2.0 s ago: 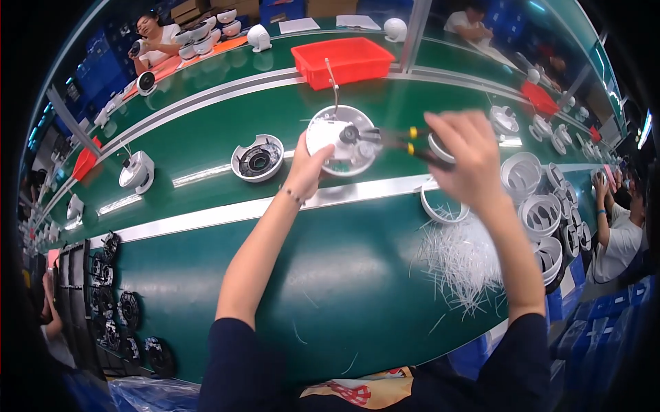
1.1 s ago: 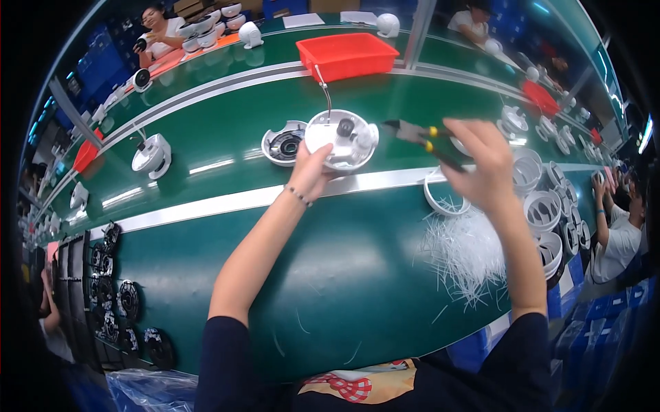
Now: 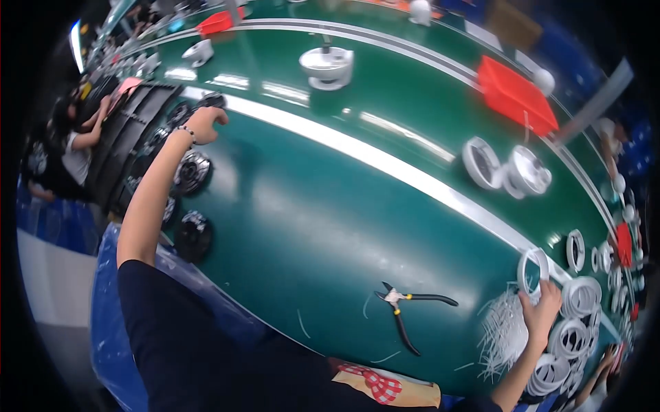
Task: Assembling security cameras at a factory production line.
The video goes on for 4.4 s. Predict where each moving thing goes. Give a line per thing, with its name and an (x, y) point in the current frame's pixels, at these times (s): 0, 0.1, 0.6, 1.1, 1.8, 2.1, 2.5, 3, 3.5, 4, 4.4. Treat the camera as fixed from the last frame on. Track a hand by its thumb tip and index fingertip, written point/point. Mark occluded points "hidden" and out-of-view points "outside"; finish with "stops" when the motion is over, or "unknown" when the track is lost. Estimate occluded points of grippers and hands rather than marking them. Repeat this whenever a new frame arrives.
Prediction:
cutting pliers with black and yellow handles: (402, 303) (402, 303) (402, 303) (402, 303) (402, 303) (402, 303) (402, 303) (402, 303) (402, 303) (402, 303) (422, 288)
white plastic housing ring: (533, 272) (533, 271) (537, 252) (460, 255) (479, 193) (465, 197) (473, 198) (456, 201) (441, 193) (339, 91) (398, 109)
black round faceplate with circuit board: (191, 172) (191, 172) (228, 140) (428, 138) (467, 190) (455, 196) (455, 199) (454, 203) (440, 194) (340, 90) (397, 110)
left hand: (218, 134)/(230, 123) (202, 159)/(210, 135) (233, 139)/(228, 131) (412, 126)/(412, 101) (423, 176)/(460, 166) (423, 156)/(459, 170) (430, 157)/(463, 175) (413, 145)/(465, 176) (426, 158)/(457, 165) (319, 81)/(327, 79) (428, 101)/(403, 72)
right hand: (523, 297)/(541, 282) (521, 297)/(533, 288) (518, 276)/(521, 272) (446, 279)/(479, 225) (437, 224)/(517, 168) (433, 242)/(507, 163) (448, 232)/(504, 170) (425, 237)/(492, 175) (412, 226)/(482, 166) (382, 348)/(409, 292) (426, 319)/(438, 289)

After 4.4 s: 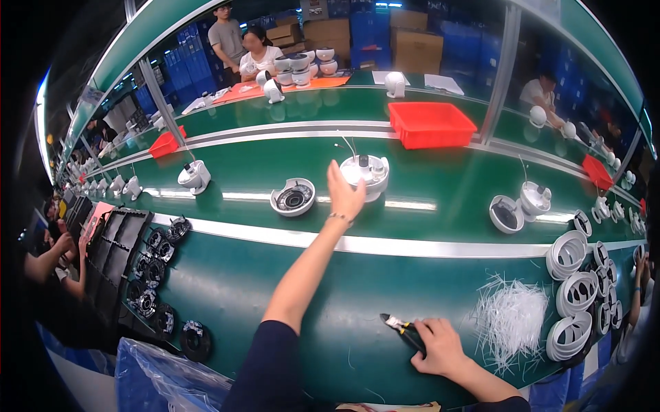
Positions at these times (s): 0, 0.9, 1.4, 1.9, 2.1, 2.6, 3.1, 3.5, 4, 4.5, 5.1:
cutting pliers with black and yellow handles: (404, 329) (454, 238) (454, 240) (458, 246) (472, 270) (353, 357) (327, 353) stops
white camera base with wires: (366, 175) (422, 254) (428, 259) (425, 248) (422, 245) (423, 190) stops
white plastic housing ring: hidden hidden hidden hidden hidden (566, 292) (567, 293) (559, 291) (485, 254) (304, 302) (305, 242)
black round faceplate with circuit board: (196, 340) (196, 340) (196, 340) (196, 340) (196, 340) (196, 340) (196, 340) (196, 340) (196, 340) (155, 306) (299, 231)
left hand: (358, 179)/(331, 162) (401, 254)/(399, 225) (407, 258)/(404, 228) (406, 247)/(401, 220) (403, 244)/(398, 218) (413, 184)/(421, 189) (234, 191)/(245, 185) (226, 199)/(237, 192) (165, 246)/(165, 240) (171, 311)/(170, 301) (301, 233)/(300, 223)
right hand: (423, 351)/(421, 324) (477, 259)/(471, 226) (480, 259)/(470, 232) (482, 271)/(476, 238) (491, 294)/(490, 259) (370, 376)/(364, 346) (565, 297)/(567, 289) (564, 301)/(565, 296) (514, 282)/(519, 282) (343, 332)/(346, 289) (310, 265)/(364, 226)

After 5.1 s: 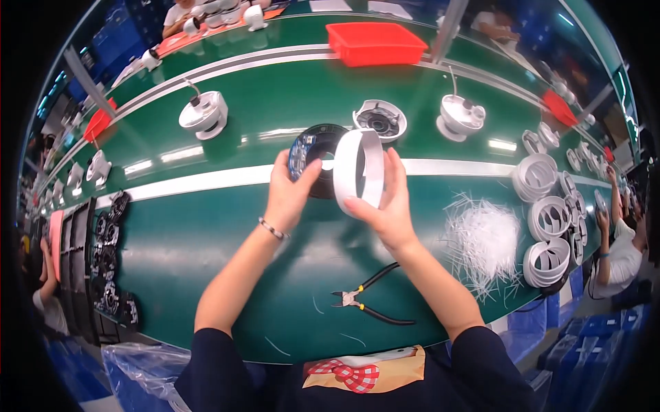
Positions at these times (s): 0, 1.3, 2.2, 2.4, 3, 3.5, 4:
white plastic housing ring: (359, 171) (363, 175) (345, 177) (349, 180) (342, 184) (346, 180) (362, 188)
black round faceplate with circuit board: (319, 161) (321, 172) (330, 189) (328, 191) (334, 190) (330, 188) (343, 196)
left hand: (319, 163)/(312, 152) (319, 181)/(327, 163) (297, 159)/(341, 158) (298, 162)/(341, 161) (287, 159)/(347, 159) (301, 154)/(347, 155) (323, 150)/(366, 158)
right hand: (352, 200)/(393, 149) (352, 204)/(386, 155) (325, 217)/(370, 145) (332, 219)/(374, 144) (321, 223)/(368, 147) (322, 226)/(366, 144) (337, 231)/(369, 132)

